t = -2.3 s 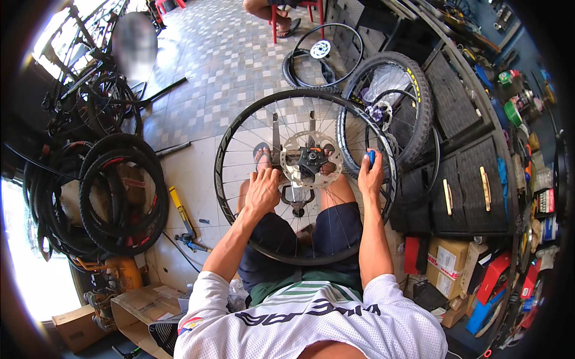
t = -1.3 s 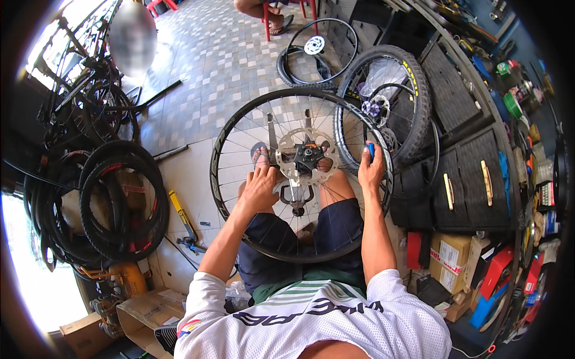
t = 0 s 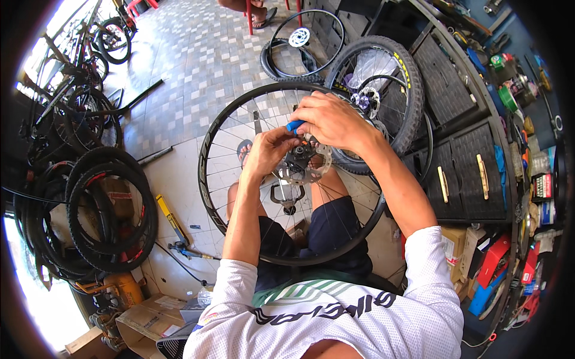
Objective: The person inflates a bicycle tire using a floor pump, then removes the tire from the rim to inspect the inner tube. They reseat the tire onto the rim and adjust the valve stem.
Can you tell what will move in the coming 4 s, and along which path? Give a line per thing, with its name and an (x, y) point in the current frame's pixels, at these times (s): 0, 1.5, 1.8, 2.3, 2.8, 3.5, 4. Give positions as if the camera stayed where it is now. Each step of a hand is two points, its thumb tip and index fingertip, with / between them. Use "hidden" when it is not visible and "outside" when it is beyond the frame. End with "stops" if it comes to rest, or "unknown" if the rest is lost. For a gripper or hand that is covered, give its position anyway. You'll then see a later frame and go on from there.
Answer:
blue T-handle wrench: (296, 127) (299, 133) (303, 137) (297, 135) (297, 133) (302, 136) (300, 142)
right hand: (300, 128)/(296, 119) (309, 133)/(300, 127) (301, 129)/(291, 113) (291, 127)/(280, 108) (292, 125)/(291, 115) (298, 131)/(290, 119) (298, 139)/(288, 128)

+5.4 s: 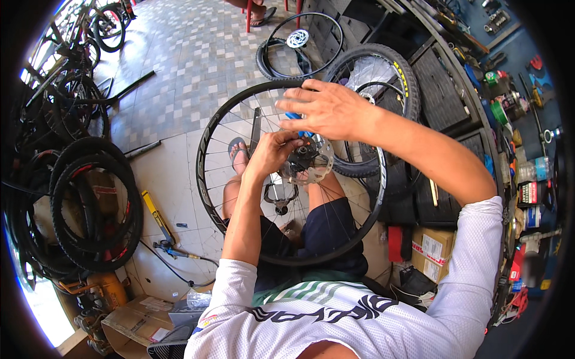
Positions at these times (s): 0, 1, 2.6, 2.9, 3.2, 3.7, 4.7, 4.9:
blue T-handle wrench: (299, 126) (303, 122) (302, 123) (311, 131) (317, 135) (320, 138) (325, 136) (325, 140)
left hand: (301, 144)/(303, 140) (301, 145)/(303, 141) (301, 150)/(303, 145) (315, 149)/(314, 141) (319, 151)/(318, 144) stops
right hand: (307, 124)/(288, 116) (295, 123)/(303, 115) (298, 129)/(311, 122) (318, 134)/(317, 125) (326, 138)/(324, 131) (326, 142)/(320, 127) (323, 137)/(318, 121) (323, 139)/(317, 122)

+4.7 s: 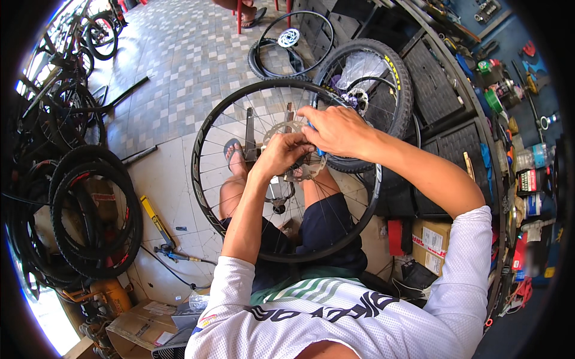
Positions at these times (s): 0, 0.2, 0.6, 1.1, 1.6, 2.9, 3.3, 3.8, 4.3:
blue T-handle wrench: (314, 132) (314, 136) (311, 135) (319, 142) (309, 134) (321, 142) (312, 127) (317, 127) (318, 145)
right hand: (312, 133)/(306, 117) (311, 135)/(304, 118) (316, 134)/(301, 120) (319, 137)/(303, 123) (315, 132)/(305, 119) (319, 135)/(302, 128) (304, 120)/(300, 98) (308, 132)/(317, 122) (319, 137)/(321, 131)

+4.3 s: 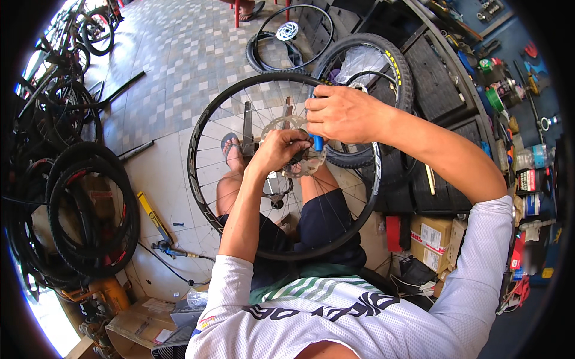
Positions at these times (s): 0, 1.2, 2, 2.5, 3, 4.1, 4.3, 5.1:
blue T-handle wrench: (318, 140) (311, 120) (307, 109) (310, 106) (309, 112) (306, 113) (297, 106) (302, 114)
left hand: (307, 144)/(308, 140) (306, 142)/(308, 137) (304, 124)/(304, 119) (304, 127)/(303, 122) (305, 125)/(298, 123) (303, 128)/(302, 124) stops
right hand: (320, 132)/(321, 125) (309, 127)/(322, 119) (318, 105)/(313, 101) (315, 110)/(310, 107) (310, 102)/(306, 94) (309, 113)/(294, 103) (308, 116)/(305, 101) (308, 115)/(294, 93)

